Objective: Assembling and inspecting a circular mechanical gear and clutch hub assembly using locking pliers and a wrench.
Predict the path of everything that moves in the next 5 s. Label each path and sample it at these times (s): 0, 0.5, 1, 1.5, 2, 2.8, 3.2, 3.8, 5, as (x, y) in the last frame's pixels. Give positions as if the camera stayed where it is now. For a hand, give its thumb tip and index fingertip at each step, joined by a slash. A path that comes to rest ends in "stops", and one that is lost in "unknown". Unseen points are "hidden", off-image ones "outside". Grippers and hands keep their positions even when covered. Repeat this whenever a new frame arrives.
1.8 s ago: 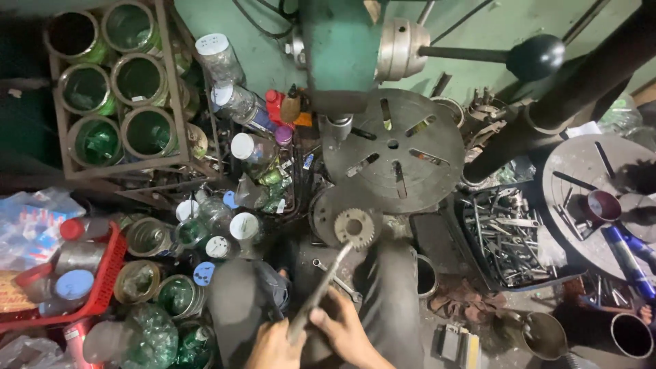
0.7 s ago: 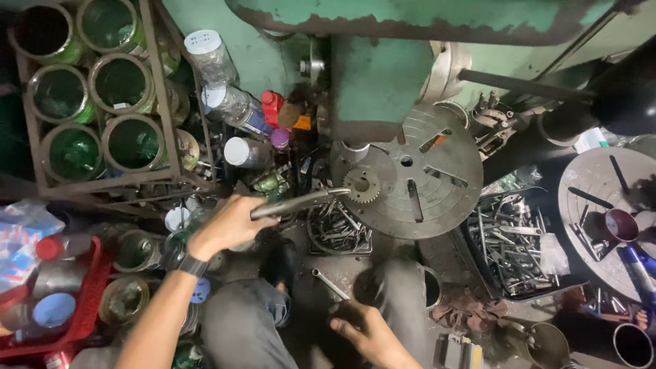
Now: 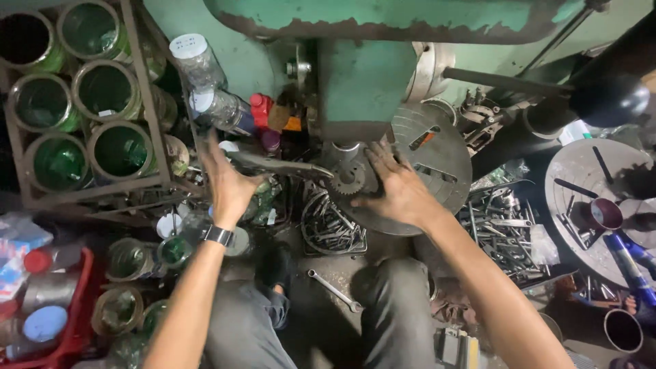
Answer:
steel locking pliers: (275, 166) (273, 166) (263, 148) (273, 155) (283, 172) (285, 174) (283, 175) stops
round metal plate with gear: (351, 172) (346, 175) (349, 177) (353, 178) (356, 180) (360, 187) stops
drill press feed lever with black knob: (548, 90) (548, 90) (548, 90) (548, 90) (548, 90) (548, 90) (548, 90) (474, 146) (470, 149)
left hand: (263, 171)/(214, 129) (245, 145)/(252, 154) (247, 129)/(258, 134) (249, 139)/(257, 150) (251, 148)/(260, 157) (253, 151)/(259, 157) (251, 152)/(259, 159) (248, 154)/(255, 157) (246, 156)/(257, 162)
right hand: (356, 209)/(371, 149) (351, 205)/(370, 148) (279, 144)/(261, 106) (295, 170)/(261, 150) (596, 191)/(608, 170) (515, 174)/(514, 173) unknown

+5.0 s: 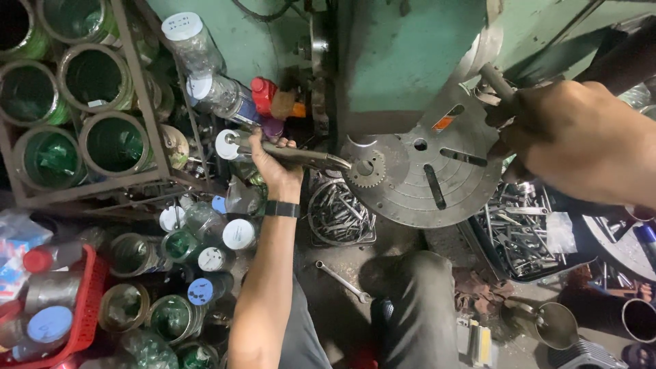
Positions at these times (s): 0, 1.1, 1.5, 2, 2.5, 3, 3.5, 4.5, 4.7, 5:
steel locking pliers: (291, 155) (293, 154) (292, 155) (293, 155) (293, 154) (293, 153) (290, 156) (193, 338) stops
round metal plate with gear: (373, 163) (376, 163) (375, 164) (375, 163) (377, 163) (377, 162) (375, 164) (348, 307) (349, 313) (348, 313)
drill press feed lever with black knob: (523, 111) (507, 128) (506, 131) (505, 132) (506, 133) (507, 133) outside hidden hidden hidden
left hand: (253, 129)/(265, 136) (259, 131)/(268, 139) (258, 130)/(266, 136) (259, 129)/(266, 136) (260, 130)/(266, 135) (260, 129)/(266, 135) (257, 132)/(264, 136) (80, 327)/(127, 306) (76, 329)/(127, 316) (79, 329)/(129, 318)
right hand: (518, 136)/(515, 132) (500, 151)/(501, 144) (506, 158)/(508, 141) (505, 154)/(490, 141) (504, 152)/(500, 146) (504, 149)/(495, 133) (567, 128)/(556, 138) (409, 284)/(396, 281) (403, 298)/(396, 288) (401, 298)/(394, 289)

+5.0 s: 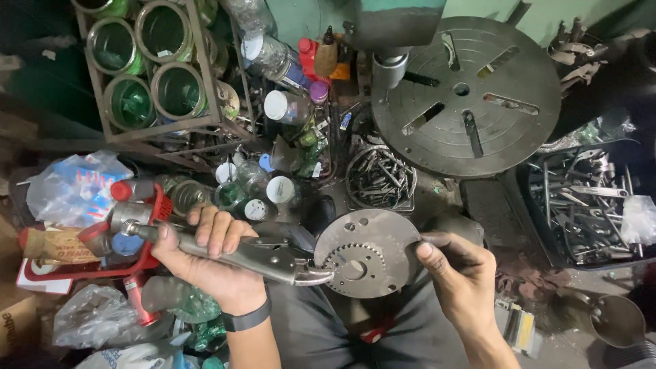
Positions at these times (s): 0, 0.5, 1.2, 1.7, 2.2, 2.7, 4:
steel locking pliers: (238, 255) (246, 249) (230, 270) (238, 275) (245, 269) (254, 249) (217, 258)
round metal plate with gear: (368, 253) (368, 251) (374, 259) (379, 268) (377, 262) (369, 252) (315, 235)
left hand: (159, 228)/(192, 230) (179, 213)/(203, 214) (154, 251)/(189, 237) (164, 248)/(197, 233) (181, 254)/(215, 231) (206, 220)/(226, 208) (161, 244)/(190, 243)
right hand: (423, 251)/(417, 243) (417, 245)/(413, 242) (424, 253)/(423, 251) (431, 261)/(431, 254) (408, 242)/(400, 246) (400, 243)/(403, 249) (400, 197)/(404, 194)

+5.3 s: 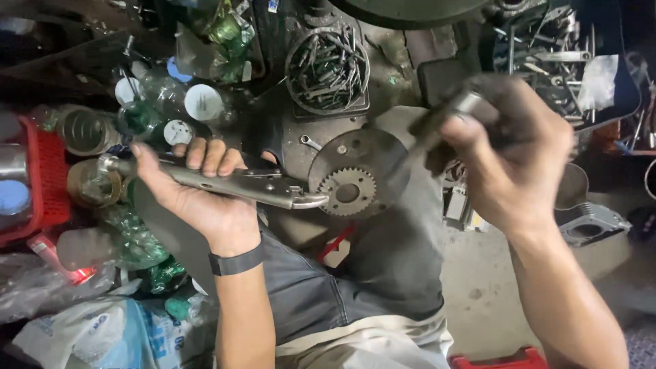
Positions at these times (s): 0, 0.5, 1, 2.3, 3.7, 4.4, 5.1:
steel locking pliers: (220, 182) (223, 180) (221, 177) (222, 180) outside (3, 251) (169, 147)
round metal plate with gear: (359, 174) (356, 172) (354, 169) (348, 170) (262, 200) (256, 202) (329, 185)
slim metal rod tool: (443, 125) (391, 126) (383, 121) (388, 127) (354, 188) (356, 212) (433, 190)
left hand: (130, 153)/(181, 158) (133, 148)/(180, 152) (135, 143)/(181, 144) (139, 146)/(177, 153) outside outside (84, 97)/(147, 97)
right hand: (447, 118)/(458, 100) (390, 109)/(408, 88) (385, 99)/(397, 77) (398, 100)/(402, 83) (336, 187)/(333, 187) (331, 196)/(332, 194) (419, 187)/(415, 177)

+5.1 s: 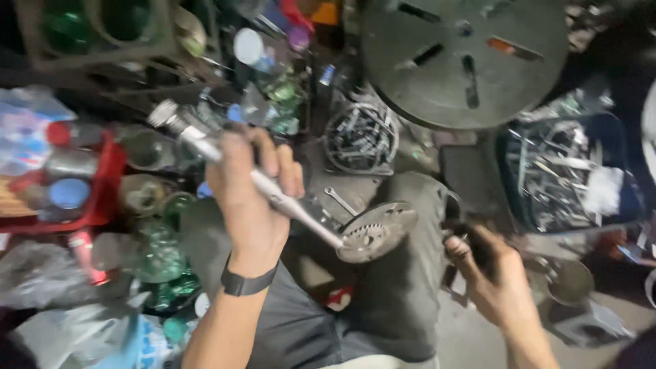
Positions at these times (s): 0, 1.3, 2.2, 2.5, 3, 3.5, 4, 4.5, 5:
steel locking pliers: (256, 182) (363, 153) (160, 210) (160, 207) (184, 202) (192, 192) (192, 198) (245, 209) (252, 240)
round metal plate with gear: (377, 232) (413, 209) (324, 220) (317, 214) (318, 211) (305, 174) (310, 178) (374, 213) (384, 206)
slim metal rod tool: (459, 251) (432, 216) (406, 259) (402, 261) (462, 165) hidden hidden hidden hidden
left hand: (214, 140)/(248, 143) (393, 117)/(377, 125) (6, 185)/(97, 174) (24, 189)/(105, 177) (86, 182)/(152, 179) (113, 182)/(164, 178) (112, 194)/(160, 174) (154, 195)/(207, 180) (142, 270)/(209, 221)
right hand: (446, 246)/(444, 236) (424, 220)/(440, 190) (397, 232)/(392, 245) (389, 238)/(385, 245) (453, 166)/(455, 157) (371, 182)/(371, 173) (378, 191)/(379, 172) (397, 248)/(393, 227) (420, 217)/(407, 217)

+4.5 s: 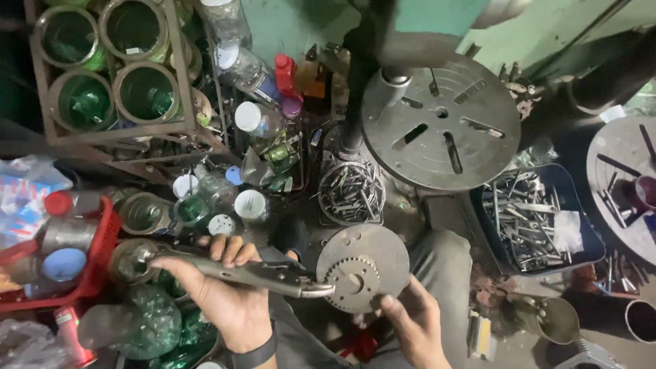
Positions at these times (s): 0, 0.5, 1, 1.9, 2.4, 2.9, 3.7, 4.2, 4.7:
steel locking pliers: (242, 273) (254, 305) (339, 324) (355, 304) (348, 325) (345, 332) (339, 321) (333, 321) (333, 326)
round metal plate with gear: (363, 269) (373, 263) (352, 240) (338, 242) (344, 250) (346, 260) (348, 261) (331, 263) (317, 263)
left hand: (154, 267)/(205, 247) (147, 348)/(210, 289) (351, 367)/(327, 334) (366, 321)/(336, 304) (363, 344)/(354, 330) (361, 355)/(348, 319) (333, 327)/(314, 311) (336, 335)/(312, 315) (343, 334)/(320, 315)
right hand: (385, 300)/(379, 279) (403, 269)/(391, 269) (395, 232)/(394, 231) (375, 216)/(367, 218) (384, 237)/(377, 236) (389, 257)/(381, 249) (372, 224)/(364, 218) (362, 227)/(353, 221) (358, 230)/(346, 224)

